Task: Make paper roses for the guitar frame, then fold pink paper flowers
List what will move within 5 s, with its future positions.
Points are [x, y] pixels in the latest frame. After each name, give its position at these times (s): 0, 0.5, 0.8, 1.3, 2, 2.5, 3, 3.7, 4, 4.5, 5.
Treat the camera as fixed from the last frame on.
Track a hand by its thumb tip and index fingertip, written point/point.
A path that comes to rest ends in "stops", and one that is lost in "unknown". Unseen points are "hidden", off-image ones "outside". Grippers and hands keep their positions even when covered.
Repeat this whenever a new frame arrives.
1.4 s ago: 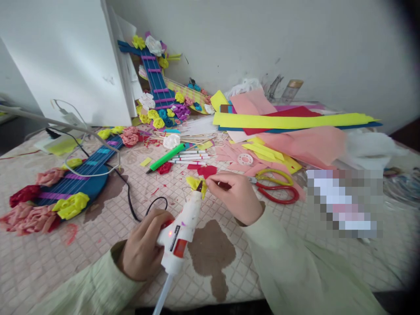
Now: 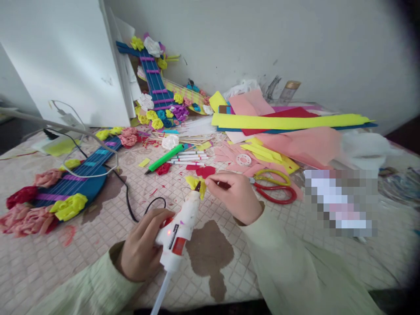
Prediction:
white hot glue gun: [178, 232] [121, 181] [118, 157] [115, 165] [120, 165] stops
yellow paper rose in progress: [195, 185] [201, 182] [200, 183] [198, 185] [193, 193] [189, 197] [186, 196] [186, 196] [185, 196] [182, 193] [177, 191]
left hand: [168, 234]/[174, 218] [135, 196]/[136, 188] [131, 164]/[128, 170] [128, 174]/[121, 180] [153, 196]/[153, 187] [198, 204]/[193, 201] [196, 203]/[193, 199] [195, 204]/[193, 196] [194, 204]/[193, 194] [192, 198]/[191, 196] [185, 192]/[185, 194]
right hand: [209, 182]/[205, 189] [212, 177]/[208, 181] [212, 177]/[208, 183] [210, 179]/[206, 185] [204, 187]/[201, 191] [201, 191]/[198, 198] [199, 193]/[195, 195] [198, 197]/[196, 195] [197, 196]/[198, 192] [201, 193]/[197, 196] [205, 190]/[200, 189]

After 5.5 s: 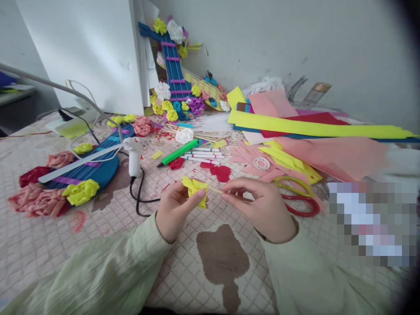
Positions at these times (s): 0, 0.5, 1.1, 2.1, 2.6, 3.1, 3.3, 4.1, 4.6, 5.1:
yellow paper rose in progress: [196, 189] [196, 189] [195, 189] [190, 178] [205, 196] [205, 197] [207, 200] [202, 202] [204, 203] [210, 214]
left hand: [204, 192]/[204, 194] [205, 193]/[204, 195] [205, 192]/[204, 194] [193, 184]/[191, 173] [214, 205]/[210, 192] [209, 205]/[209, 194] [208, 209]/[208, 199] [204, 206]/[208, 198] [205, 202]/[209, 196] [212, 215]/[218, 209]
right hand: [227, 194]/[224, 194] [226, 194]/[223, 193] [224, 195]/[222, 194] [225, 192]/[221, 190] [216, 196]/[213, 189] [218, 200]/[214, 194] [221, 202]/[215, 196] [217, 206]/[216, 196] [217, 205]/[220, 203] [216, 227]/[224, 219]

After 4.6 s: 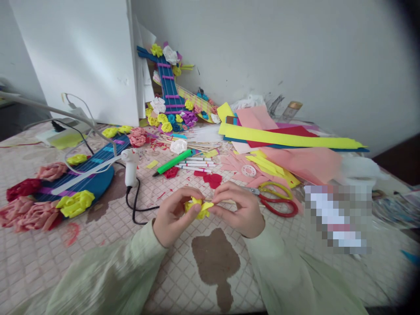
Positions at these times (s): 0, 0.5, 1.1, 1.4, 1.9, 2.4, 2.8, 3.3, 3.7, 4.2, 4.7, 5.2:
yellow paper rose in progress: [199, 207] [204, 217] [204, 219] [204, 212] [202, 207] [202, 207] [201, 207] [199, 203] [187, 190] [195, 204] [198, 209] [196, 210]
thin wooden stick: hidden hidden hidden hidden hidden hidden hidden [217, 201] [210, 200] [200, 199] [200, 206] [201, 205]
left hand: [200, 207]/[203, 201] [206, 218]/[211, 212] [207, 218]/[209, 215] [203, 212]/[204, 208] [200, 210]/[199, 207] [205, 207]/[202, 203] [204, 206]/[202, 204] [200, 202]/[199, 201] [185, 190]/[182, 186] [198, 202]/[198, 201] [201, 209]/[203, 208] [202, 209]/[204, 211]
right hand: [210, 208]/[213, 206] [210, 227]/[216, 220] [209, 226]/[212, 218] [211, 215]/[214, 214] [208, 207]/[210, 205] [207, 205]/[207, 202] [207, 205]/[206, 208] [221, 188]/[220, 190] [218, 201]/[219, 202] [211, 201]/[210, 201] [208, 206]/[207, 206] [207, 205]/[209, 212]

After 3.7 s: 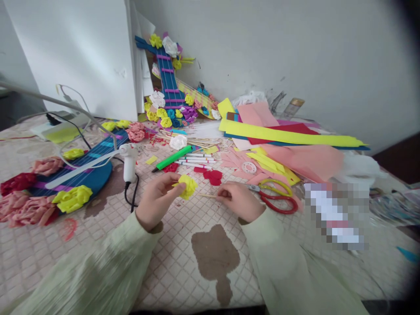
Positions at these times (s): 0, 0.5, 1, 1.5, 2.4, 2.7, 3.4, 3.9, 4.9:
yellow paper rose in progress: [187, 186] [195, 200] [198, 205] [196, 206] [195, 206] [195, 206] [199, 208] [199, 209] [200, 205]
thin wooden stick: [210, 196] [200, 196] [200, 202] [201, 201] [202, 204] [203, 203] [210, 200] [213, 200] [215, 199]
left hand: [185, 186]/[182, 182] [198, 198]/[198, 197] [201, 206]/[203, 204] [202, 205]/[204, 208] [199, 207]/[207, 205] [200, 207]/[207, 204] [201, 202]/[204, 203] [200, 202]/[203, 204] [206, 206]/[205, 204]
right hand: [217, 198]/[219, 198] [212, 197]/[210, 198] [208, 202]/[207, 203] [207, 202]/[209, 208] [205, 203]/[207, 209] [206, 204]/[207, 208] [206, 201]/[206, 199] [206, 200]/[206, 204] [208, 200]/[207, 196]

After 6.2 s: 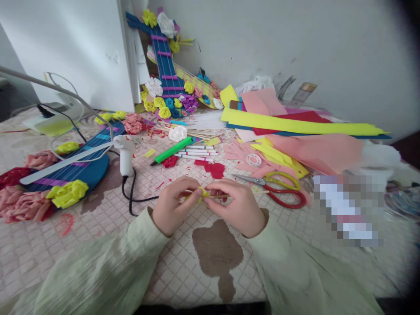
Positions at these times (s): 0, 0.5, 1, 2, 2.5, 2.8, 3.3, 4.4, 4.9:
yellow paper rose in progress: [203, 195] [198, 205] [197, 202] [200, 200] [199, 197] [196, 194] [199, 194] stops
left hand: [202, 193]/[203, 195] [200, 190]/[199, 194] [202, 190]/[203, 194] [207, 196]/[206, 196] [207, 198]/[205, 195] [209, 199]/[203, 194] [211, 202]/[205, 196] [203, 194]/[202, 195] [203, 195]/[203, 197]
right hand: [207, 198]/[205, 191] [208, 198]/[205, 197] [208, 198]/[204, 200] [213, 189]/[208, 194] [210, 193]/[207, 193] [212, 191]/[207, 193] [213, 189]/[209, 192] [211, 196]/[206, 194] [213, 193]/[207, 195]

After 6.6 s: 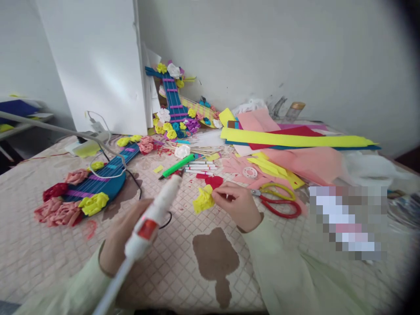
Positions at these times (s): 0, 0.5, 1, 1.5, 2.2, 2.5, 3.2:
white hot glue gun: [151, 223] [188, 242] [189, 242] [189, 242] [189, 241] [176, 239] [142, 167]
left hand: [156, 221]/[158, 207] [170, 243]/[180, 230] [172, 245]/[181, 231] [172, 246]/[181, 232] [170, 245]/[181, 230] [169, 243]/[174, 225] [151, 172]/[145, 175]

